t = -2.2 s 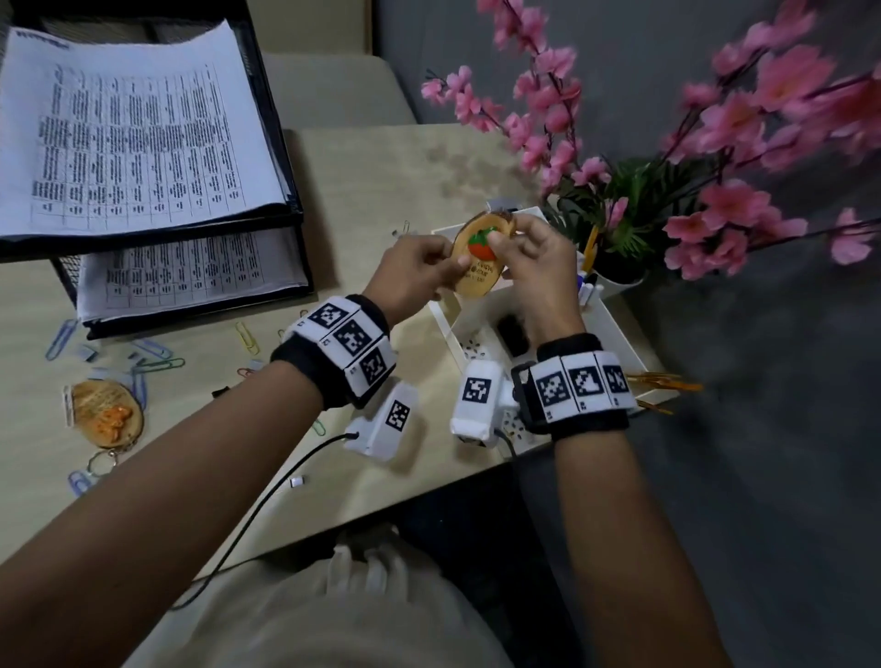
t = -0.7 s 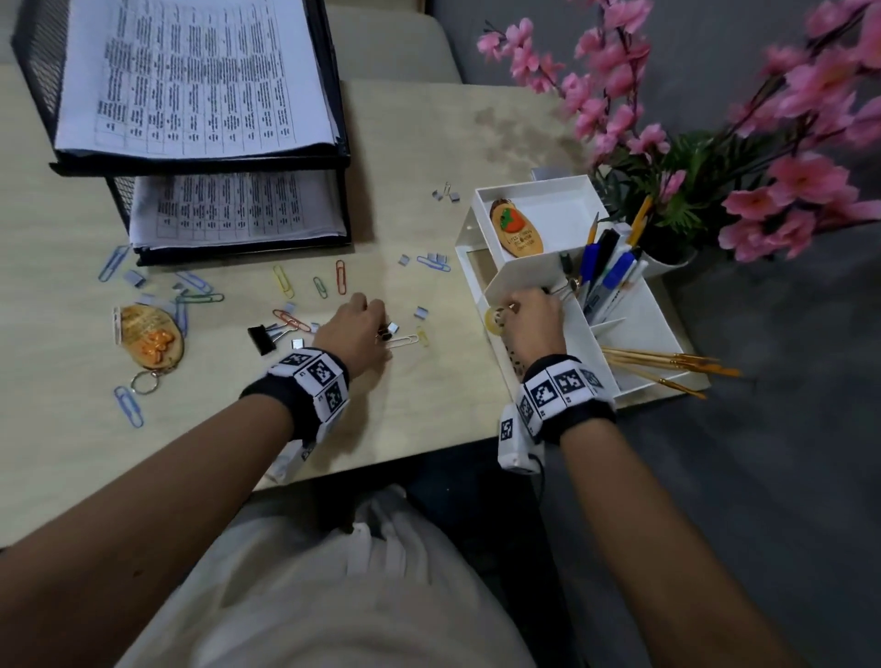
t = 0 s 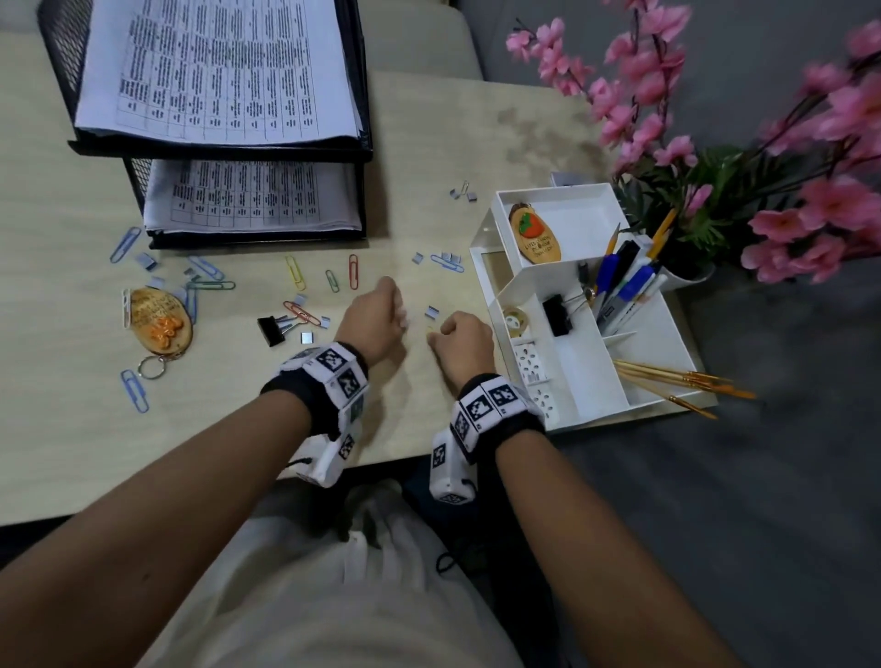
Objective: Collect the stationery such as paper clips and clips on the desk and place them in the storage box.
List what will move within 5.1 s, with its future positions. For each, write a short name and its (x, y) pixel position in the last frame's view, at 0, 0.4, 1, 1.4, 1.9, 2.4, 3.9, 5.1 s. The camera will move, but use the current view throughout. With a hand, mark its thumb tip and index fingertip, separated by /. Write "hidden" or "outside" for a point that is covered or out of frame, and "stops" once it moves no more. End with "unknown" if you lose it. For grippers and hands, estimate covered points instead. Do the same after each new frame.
bunch of colored paper clips: hidden (350, 298) (323, 272) (349, 271) (294, 248) (308, 261) (290, 289) (251, 288)
left hand: (397, 309)/(401, 301) (347, 266)/(357, 282) (326, 253)/(326, 262) (348, 239)/(363, 248) (301, 229)/(299, 236) (317, 242)/(316, 248) (295, 260)/(297, 267) (235, 254)/(249, 264)
right hand: (435, 331)/(441, 334) (416, 312)/(408, 309) (450, 273)/(445, 264) (411, 271)/(405, 270) (447, 190)/(458, 174) (436, 241)/(423, 229) (424, 274)/(428, 274) (313, 256)/(298, 259)

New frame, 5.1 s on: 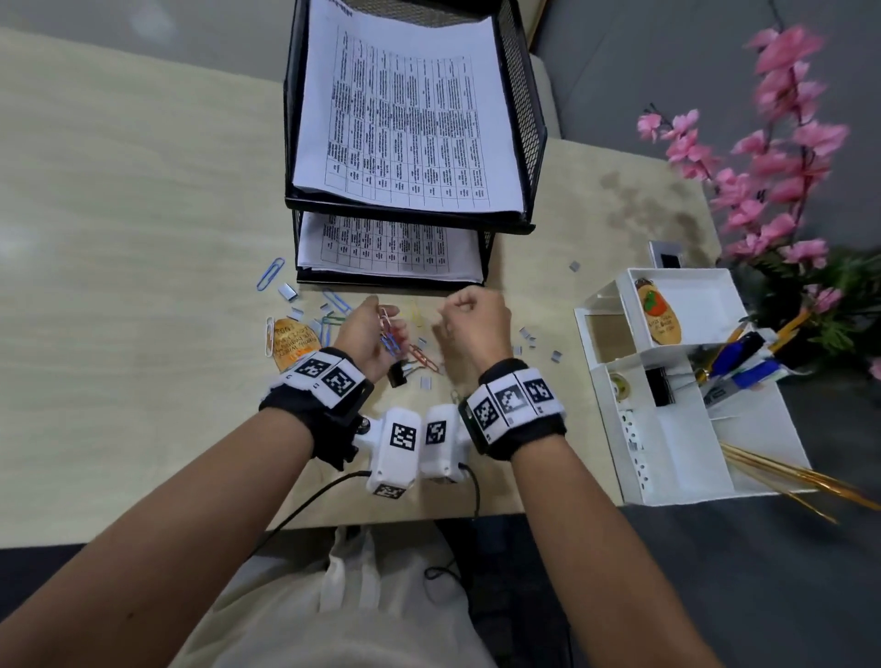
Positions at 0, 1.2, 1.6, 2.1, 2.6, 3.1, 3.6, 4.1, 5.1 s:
bunch of colored paper clips: (388, 332) (371, 351) (371, 359) (336, 373) (314, 359) (260, 355) (217, 356) (231, 349) (224, 350)
large green paper clip: (461, 408) (461, 408) (461, 408) (432, 349) (438, 343) hidden hidden hidden hidden
left hand: (375, 297)/(394, 311) (355, 303)/(399, 329) (377, 336)/(378, 353) (341, 341)/(349, 352) (324, 332)/(323, 338) (264, 319)/(267, 331) (220, 319)/(219, 331) (232, 310)/(235, 326) (217, 318)/(238, 319)
right hand: (447, 307)/(437, 311) (380, 339)/(385, 329) (485, 393)/(478, 390) (449, 362)/(437, 353) (445, 348)/(444, 349) (351, 317)/(346, 322) (367, 337)/(361, 332) (349, 315)/(354, 318) (239, 323)/(247, 340)

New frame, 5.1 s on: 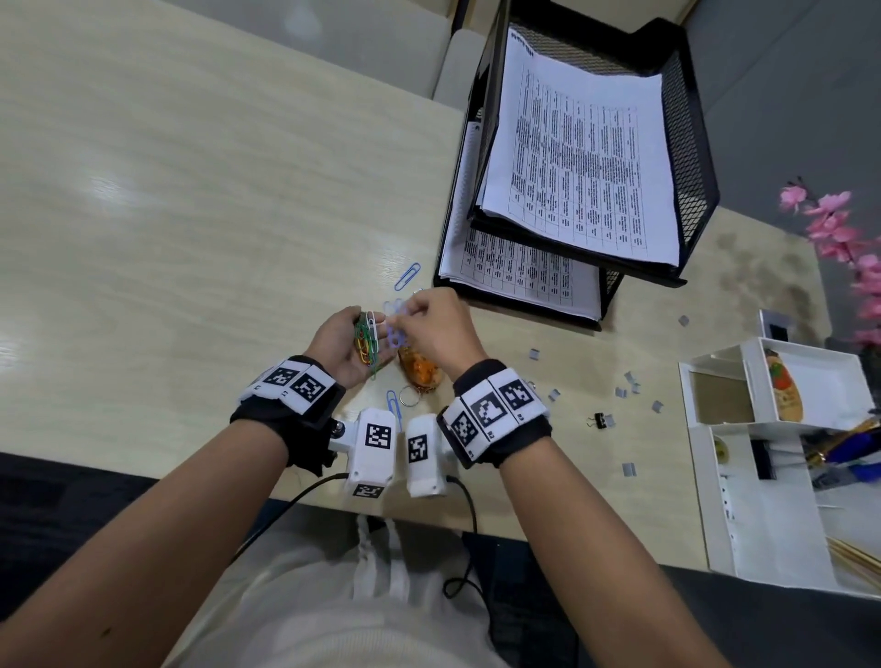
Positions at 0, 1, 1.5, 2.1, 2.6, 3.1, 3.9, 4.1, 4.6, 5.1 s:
bunch of colored paper clips: (366, 340) (317, 324) (331, 319) (335, 365) (448, 355) (756, 506) (749, 543) stops
large blue paper clip: (407, 277) (378, 287) (361, 293) hidden hidden hidden hidden hidden hidden hidden
light blue paper clip: (394, 405) (394, 405) (392, 406) (391, 407) (499, 412) (798, 546) hidden hidden hidden hidden
left hand: (362, 309)/(386, 315) (320, 292)/(333, 300) (323, 289)/(344, 294) (339, 335)/(344, 354) (458, 329)/(461, 349) (748, 476)/(773, 487) (777, 465)/(785, 490) (692, 384)/(710, 397) (543, 323)/(562, 328) (571, 343)/(589, 348)
right hand: (391, 319)/(397, 337) (411, 253)/(402, 254) (374, 301)/(377, 300) (405, 406)/(404, 406) (512, 420)/(504, 421) (795, 554)/(773, 541) (797, 534)/(775, 528) (759, 410)/(740, 415) (672, 315)/(672, 316) (639, 384)/(637, 399)

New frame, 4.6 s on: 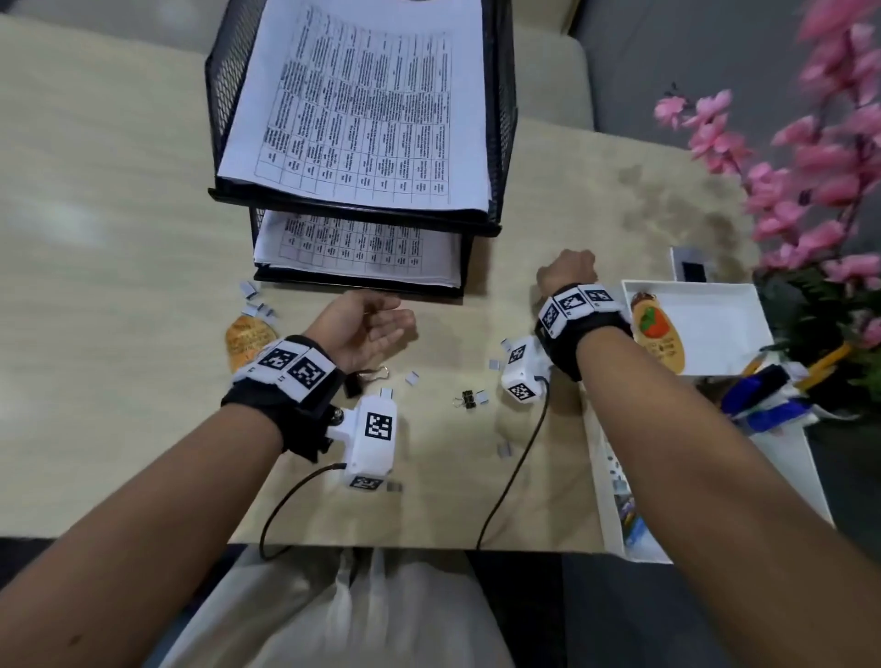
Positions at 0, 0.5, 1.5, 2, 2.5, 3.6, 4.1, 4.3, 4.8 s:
bunch of silver staple pieces: hidden hidden (403, 376) (439, 391) (409, 389) (296, 387) (220, 395) (277, 390) (291, 373)
left hand: (383, 299)/(398, 302) (418, 318)/(433, 320) (405, 350)/(422, 359) (440, 362)/(464, 376) (416, 362)/(422, 378) (308, 353)/(297, 370) (234, 359)/(228, 372) (284, 354)/(302, 370) (303, 338)/(287, 356)
right hand: (552, 268)/(560, 270) (515, 352)/(510, 369) (498, 366)/(496, 362) (478, 380)/(475, 370) (507, 451)/(495, 450) (416, 392)/(400, 383) (407, 343)/(390, 344) (356, 350)/(345, 346) (403, 386)/(384, 382)

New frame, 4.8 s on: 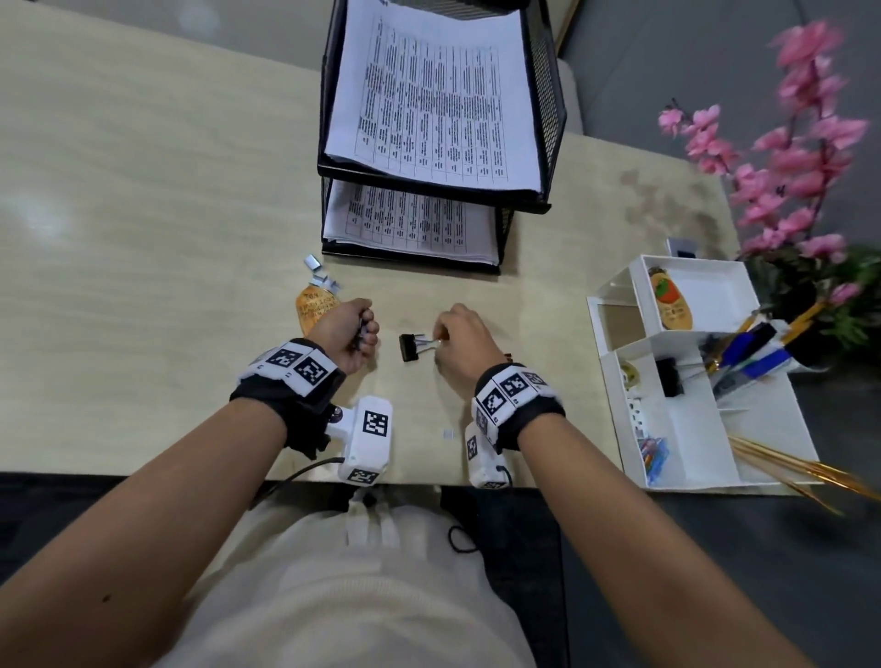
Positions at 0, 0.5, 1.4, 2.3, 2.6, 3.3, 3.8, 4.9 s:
large black binder clip: (412, 347) (371, 335) stops
bunch of silver staple pieces: (362, 332) (339, 327) (393, 364) (233, 317) (214, 299) (264, 298) (256, 301) (282, 314)
left hand: (369, 303)/(364, 315) (345, 296)/(343, 306) (395, 333)/(410, 353) (233, 282)/(219, 295) (214, 261)/(198, 271) (252, 263)/(269, 274) (249, 268)/(243, 280) (291, 286)/(282, 297)
right hand: (453, 347)/(436, 345) (412, 330)/(400, 328) (419, 340)/(423, 341) (346, 288)/(339, 293) (345, 286)/(334, 279) (291, 248)/(283, 234) (340, 298)/(334, 305) (365, 312)/(361, 317)

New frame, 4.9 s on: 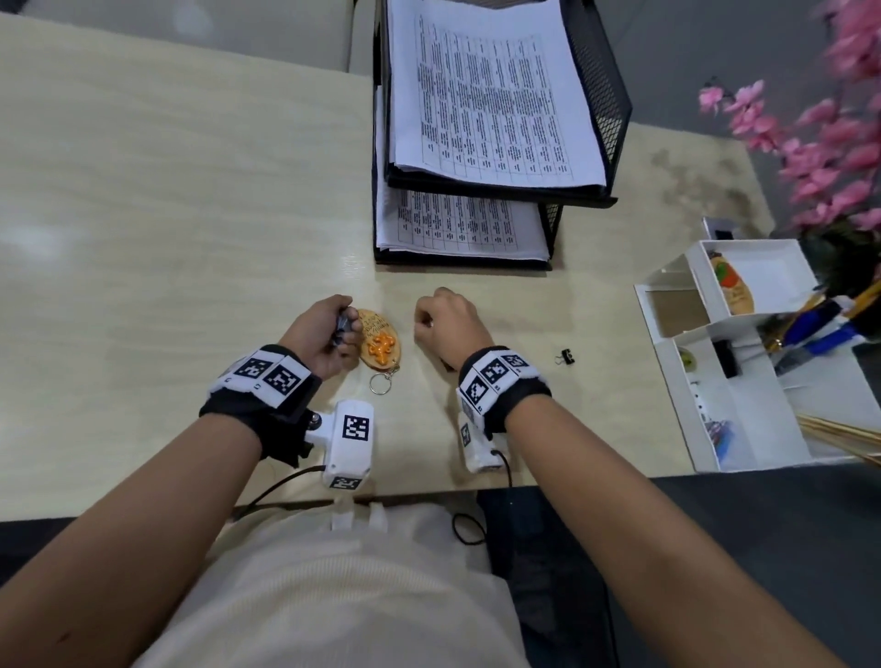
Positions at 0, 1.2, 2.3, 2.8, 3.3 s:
large black binder clip: (430, 343) (430, 343) (502, 350) (730, 387) (755, 403)
small black binder clip: (566, 357) (566, 357) (592, 381) (771, 410) hidden
bunch of silver staple pieces: (340, 328) (703, 411) stops
left hand: (352, 300)/(352, 314) (759, 349)/(752, 375) (514, 378)/(500, 352) (765, 415)/(758, 379) (766, 353)/(753, 351)
right hand: (427, 320)/(421, 325) (733, 392)/(721, 393) (609, 390)/(593, 390) (780, 390)/(785, 404) (793, 395)/(775, 405)

